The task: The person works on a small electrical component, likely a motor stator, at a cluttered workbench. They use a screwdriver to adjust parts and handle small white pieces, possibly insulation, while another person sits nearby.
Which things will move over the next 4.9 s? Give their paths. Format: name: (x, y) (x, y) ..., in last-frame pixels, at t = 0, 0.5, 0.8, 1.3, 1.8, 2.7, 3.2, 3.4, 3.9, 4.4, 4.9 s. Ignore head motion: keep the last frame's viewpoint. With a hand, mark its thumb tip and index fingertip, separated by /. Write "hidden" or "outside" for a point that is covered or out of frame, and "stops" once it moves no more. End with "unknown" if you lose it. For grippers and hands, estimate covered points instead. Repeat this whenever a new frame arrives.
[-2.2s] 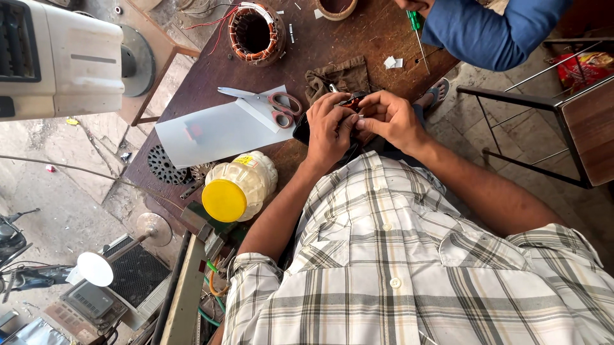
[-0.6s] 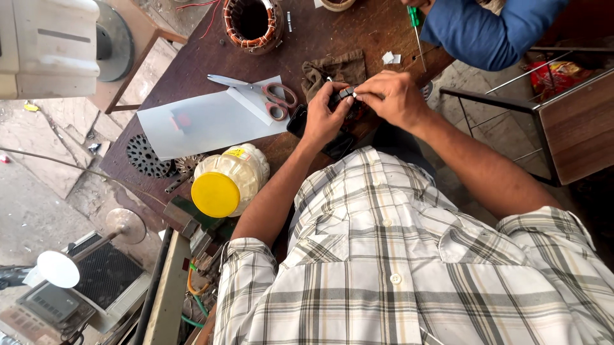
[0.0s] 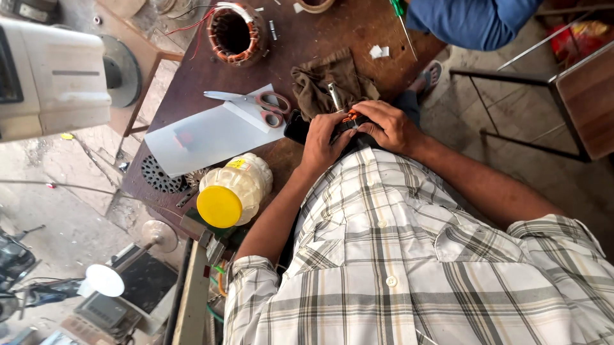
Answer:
small copper-wound stator with metal shaft: (349, 122) (353, 115) (354, 113) (353, 114) (345, 115) (328, 110) (322, 113) (335, 123) (335, 123) (335, 123) (334, 132)
green-handled screwdriver: (400, 16) (400, 16) (400, 16) (400, 16) (400, 16) (350, 51) (401, 51) (586, 120) (567, 186) (562, 169) (422, 71)
left hand: (353, 134)/(344, 117) (354, 136)/(348, 121) (355, 133)/(351, 119) (352, 125)/(347, 106) (342, 111)/(332, 91) (346, 99)/(333, 84) (334, 110)/(310, 86) (314, 167)/(306, 155) (302, 148)/(301, 142) (296, 143)/(295, 137) (344, 119)/(319, 93)
right hand: (358, 128)/(357, 106) (358, 132)/(356, 110) (357, 130)/(355, 110) (357, 120)/(352, 99) (384, 60)/(388, 47) (340, 70)/(348, 56) (380, 63)/(379, 61) (541, 113)/(550, 123) (545, 165)/(539, 167) (531, 147)/(530, 148) (394, 84)/(397, 76)

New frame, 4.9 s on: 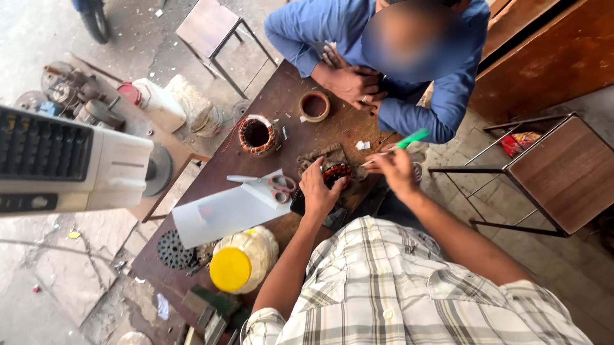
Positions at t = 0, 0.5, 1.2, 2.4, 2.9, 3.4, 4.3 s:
green-handled screwdriver: (399, 146) (376, 145) (364, 161) (374, 127) (378, 122) stops
small white insulation piece: hidden hidden hidden hidden (367, 145) (350, 167) (352, 177)
left hand: (341, 180)/(322, 159) (341, 181)/(333, 166) (344, 180)/(338, 166) (342, 176)/(335, 166) (340, 178)/(327, 161) (346, 168)/(349, 167) (352, 180)/(348, 177)
right hand: (379, 156)/(381, 151) (364, 157)/(369, 151) (349, 167)/(355, 165) (380, 138)/(381, 131) (367, 142)/(365, 136) (360, 163)/(353, 163) (355, 173)/(350, 172)

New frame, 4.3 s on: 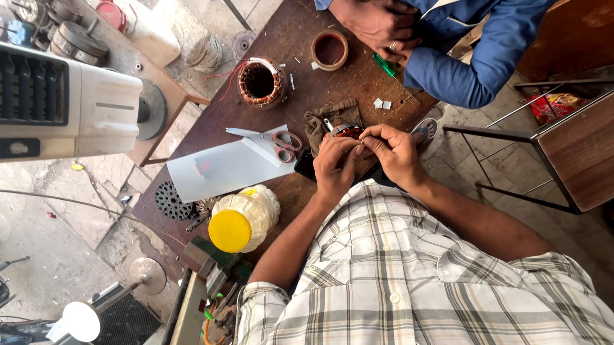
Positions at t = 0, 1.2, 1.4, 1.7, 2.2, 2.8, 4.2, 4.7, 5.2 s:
small copper-wound stator with metal shaft: (347, 137) (345, 138) (343, 139) (342, 139) (342, 137) (335, 142) (341, 153) (342, 150) (334, 137)
small white insulation piece: (362, 142) (356, 131) (354, 135) (350, 134) (347, 132) hidden hidden hidden hidden
left hand: (361, 145)/(357, 142) (349, 144)/(340, 126) (347, 140)/(343, 127) (347, 139)/(344, 131) (349, 136)/(345, 128) (349, 145)/(346, 132) (351, 167)/(348, 152) (350, 164)/(347, 145) (332, 138)/(330, 125)
right hand: (365, 138)/(360, 135) (363, 133)/(362, 129) (360, 136)/(358, 132) (356, 137)/(354, 132) (354, 134)/(350, 131) (355, 139)/(356, 128) (355, 159)/(353, 144) (352, 158)/(351, 143) (389, 92)/(394, 85)

